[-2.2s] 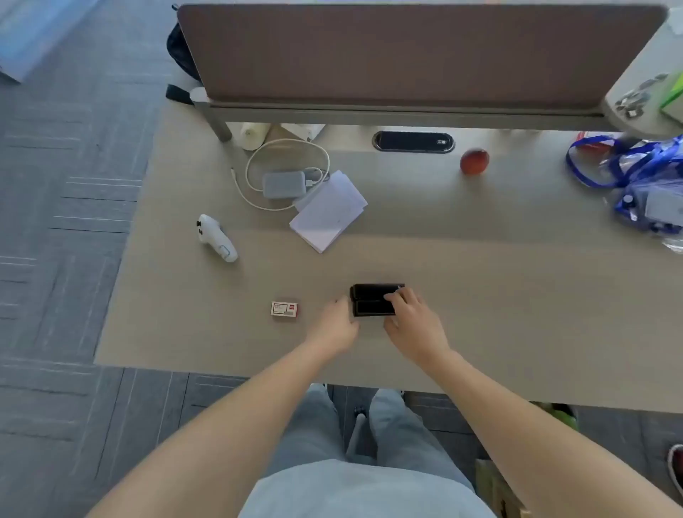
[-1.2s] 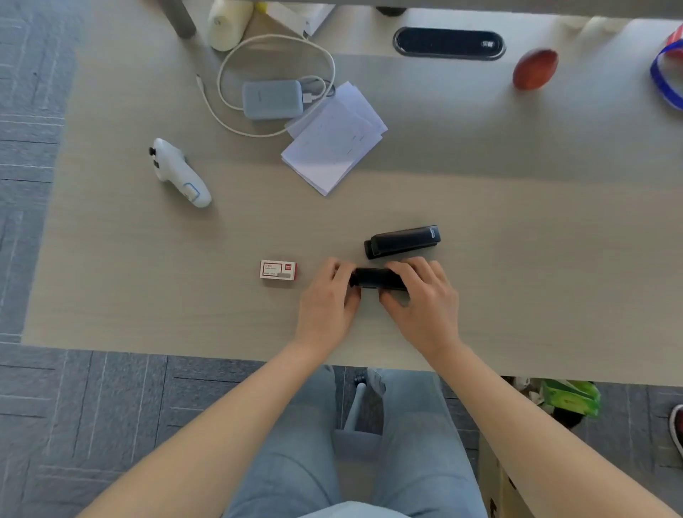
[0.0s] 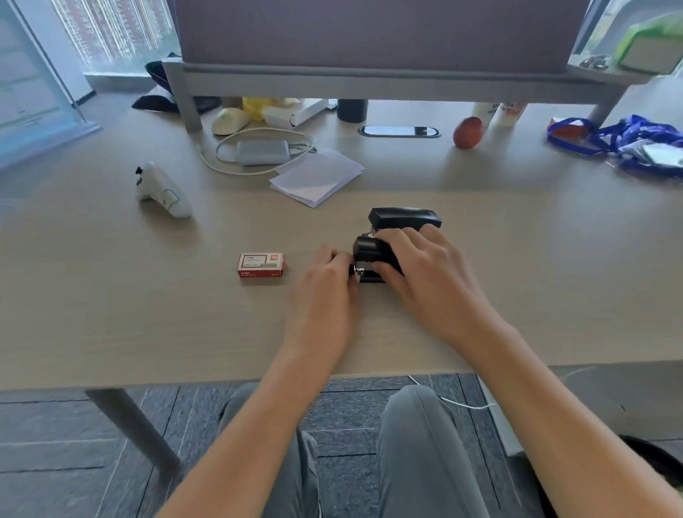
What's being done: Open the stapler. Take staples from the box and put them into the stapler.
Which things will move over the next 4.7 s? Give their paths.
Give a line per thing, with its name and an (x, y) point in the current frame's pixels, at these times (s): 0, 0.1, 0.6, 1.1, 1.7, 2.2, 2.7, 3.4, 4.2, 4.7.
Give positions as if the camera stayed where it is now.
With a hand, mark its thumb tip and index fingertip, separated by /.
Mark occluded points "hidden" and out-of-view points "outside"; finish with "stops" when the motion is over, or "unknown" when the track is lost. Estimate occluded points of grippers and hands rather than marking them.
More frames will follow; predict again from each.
black stapler: (381, 260) (387, 260) (426, 272) (435, 275) (382, 270) (382, 270) (382, 270) (382, 270) (382, 270) (426, 271)
red and white staple box: (260, 265) (260, 265) (260, 265) (260, 265) (266, 264) (272, 273) (292, 276) (294, 275) (263, 277) (263, 277)
strip of silver staples: hidden hidden hidden hidden hidden hidden (296, 276) (291, 274) (378, 232) (425, 242)
left hand: (349, 275)/(354, 275) (353, 272)/(356, 269) (354, 271)/(355, 263) (349, 263)/(345, 251) (244, 251)/(232, 243) (245, 262)/(246, 253) (273, 283)/(282, 260) (281, 285)/(281, 264) (322, 285)/(321, 254) (376, 277)/(368, 242)
right hand: (379, 261)/(384, 239) (395, 242)/(403, 222) (468, 223)/(458, 225) (433, 252)/(423, 277) (268, 275)/(279, 254) (278, 283)/(279, 264) (301, 290)/(302, 262) (292, 271)/(297, 273) (387, 229)/(373, 224) (436, 240)/(418, 241)

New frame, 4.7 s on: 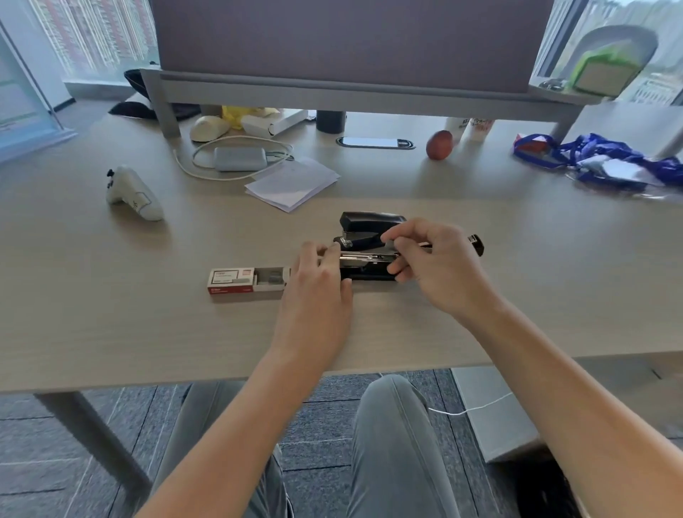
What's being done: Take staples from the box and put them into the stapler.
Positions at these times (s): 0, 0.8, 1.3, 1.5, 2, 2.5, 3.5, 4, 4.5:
black stapler: (382, 265) (380, 259) (375, 260) (376, 260) (377, 260) (375, 261) (373, 263) (368, 263) (363, 264)
strip of silver staples: (392, 244) (385, 241) (391, 249) (391, 253) (393, 253) (395, 254) (380, 257) (365, 259) (356, 258)
left hand: (345, 277)/(338, 244) (346, 277)/(336, 239) (345, 278)/(335, 241) (346, 277)/(335, 240) (346, 277)/(335, 241) (346, 277)/(335, 241) (347, 277)/(336, 242) (340, 274)/(331, 251) (334, 268)/(328, 251)
right hand: (403, 242)/(385, 242) (388, 242)/(387, 237) (393, 255)/(381, 234) (399, 259)/(385, 238) (405, 256)/(389, 241) (404, 257)/(388, 243) (394, 258)/(379, 249) (392, 265)/(375, 253) (383, 266)/(371, 259)

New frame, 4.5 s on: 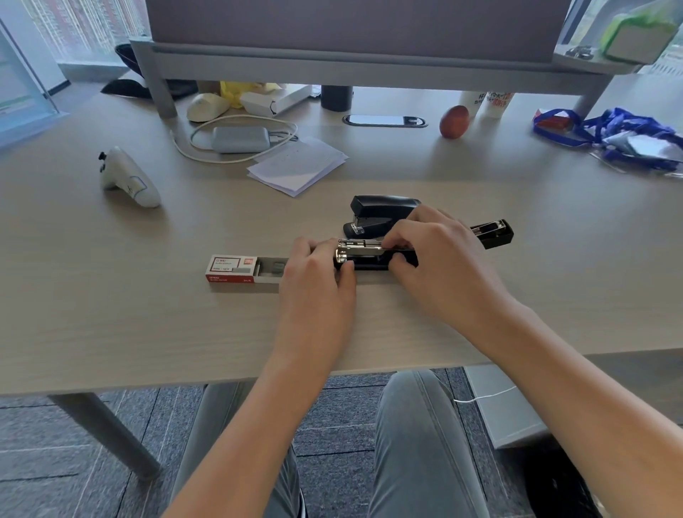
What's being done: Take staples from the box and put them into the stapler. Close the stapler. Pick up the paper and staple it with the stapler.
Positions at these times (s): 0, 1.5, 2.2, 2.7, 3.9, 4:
black stapler: (384, 255) (392, 251) (371, 250) (350, 220) (383, 209) (394, 226)
white sheet of paper: (298, 166) (298, 166) (298, 166) (303, 151) (324, 148) (331, 159)
left hand: (346, 257)/(340, 239) (356, 270)/(328, 204) (340, 255)/(350, 244) (309, 190)/(293, 174) (276, 173)/(283, 144) (287, 192)/(292, 166)
right hand: (399, 255)/(386, 247) (386, 256)/(387, 221) (374, 257)/(378, 229) (353, 236)/(358, 217) (370, 223)/(379, 223) (395, 207)/(404, 253)

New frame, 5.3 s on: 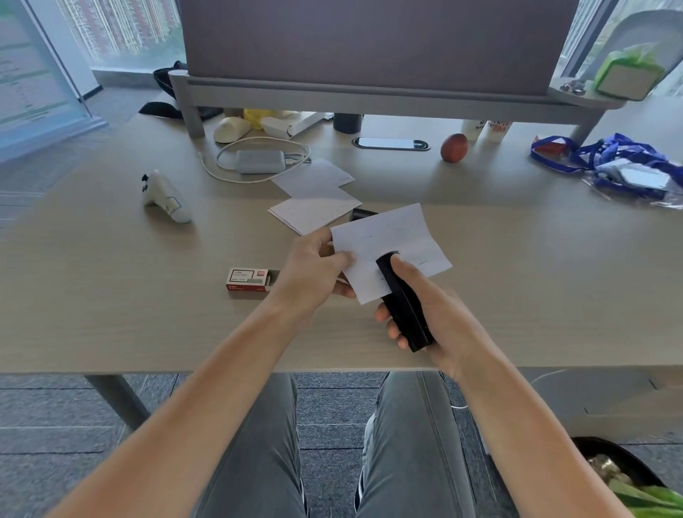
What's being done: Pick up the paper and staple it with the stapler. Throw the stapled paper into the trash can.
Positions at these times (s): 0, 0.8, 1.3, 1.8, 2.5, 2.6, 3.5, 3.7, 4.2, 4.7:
black stapler: (404, 301) (400, 304) (389, 278) (410, 292) stops
white sheet of paper: (390, 251) (352, 236) (350, 231) (395, 242) (524, 291) (564, 307) outside (682, 512) (618, 491) (618, 491)
left hand: (351, 255)/(361, 238) (321, 262)/(332, 255) (309, 253)/(320, 247) (349, 226)/(366, 223) (486, 267)/(486, 294) (524, 285)/(530, 308) outside outside (587, 489)/(570, 452) (660, 475)/(631, 412)
right hand: (392, 256)/(373, 290) (369, 290)/(376, 298) (391, 289)/(392, 258) (448, 254)/(449, 252) (607, 284)/(601, 300) (676, 310)/(666, 337) outside outside outside outside

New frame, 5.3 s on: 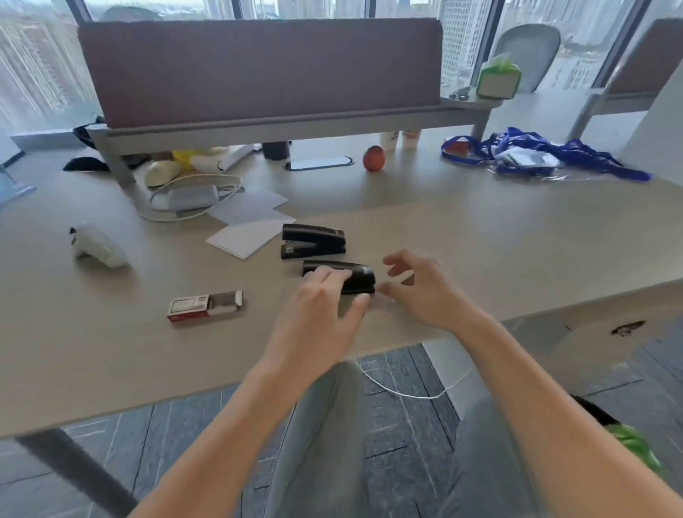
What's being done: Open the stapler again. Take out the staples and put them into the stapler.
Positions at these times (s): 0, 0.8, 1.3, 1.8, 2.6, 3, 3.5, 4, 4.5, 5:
black stapler: (344, 276) (309, 259) (324, 239) (312, 237) stops
black stapler: (313, 241) (310, 232) (387, 243) (320, 272) (301, 280) (303, 277) (335, 278) (305, 275) stops
red and white staple box: (202, 305) (202, 305) (202, 305) (202, 305) (202, 305) (202, 305) (202, 305) (202, 305) (216, 304) (223, 306)
left hand: (364, 293)/(351, 271) (283, 261)/(288, 248) (308, 234)/(307, 226) (295, 295)/(296, 296) (286, 295)/(282, 294) (286, 296)/(281, 291) (286, 295)/(280, 288) (257, 301)/(260, 300) (204, 321)/(190, 285) (203, 317)/(192, 288)
right hand: (378, 284)/(382, 264) (326, 238)/(313, 226) (405, 249)/(395, 232) (344, 275)/(330, 256) (302, 285)/(304, 263) (308, 272)/(317, 252) (378, 255)/(361, 278) (312, 284)/(310, 300) (227, 305)/(225, 287) (221, 307)/(221, 286)

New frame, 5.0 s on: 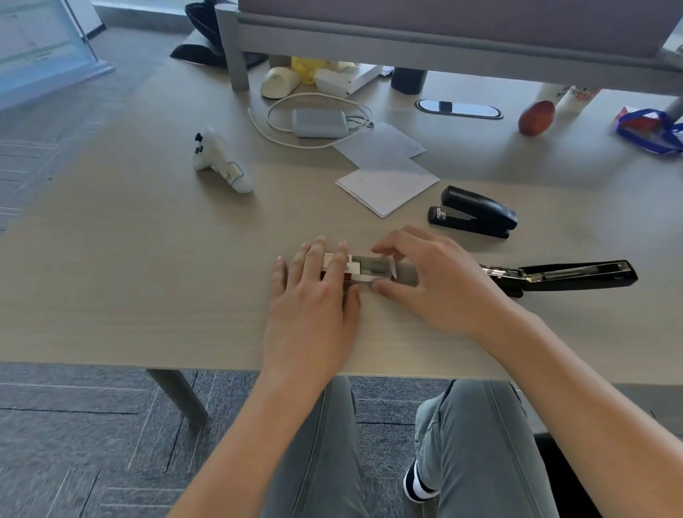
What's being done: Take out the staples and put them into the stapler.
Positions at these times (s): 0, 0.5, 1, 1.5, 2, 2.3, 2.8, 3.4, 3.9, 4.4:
red and white staple box: (354, 268) (351, 269) (352, 267) (353, 265) (322, 263) stops
strip of silver staples: (374, 266) (369, 267) (387, 247) (392, 239) (489, 247) (533, 264) (515, 272) stops
left hand: (351, 284)/(340, 245) (352, 285)/(351, 249) (353, 284)/(352, 245) (353, 286)/(335, 238) (408, 301)/(402, 245) (465, 300)/(452, 251) stops
right hand: (376, 280)/(375, 251) (376, 267)/(374, 268) (393, 242)/(389, 246) (396, 239)/(386, 234) (479, 253)/(481, 230) (527, 273)/(525, 260) (522, 277)/(516, 268) (527, 275)/(514, 269) (532, 275)/(522, 274) (529, 277)/(522, 274)

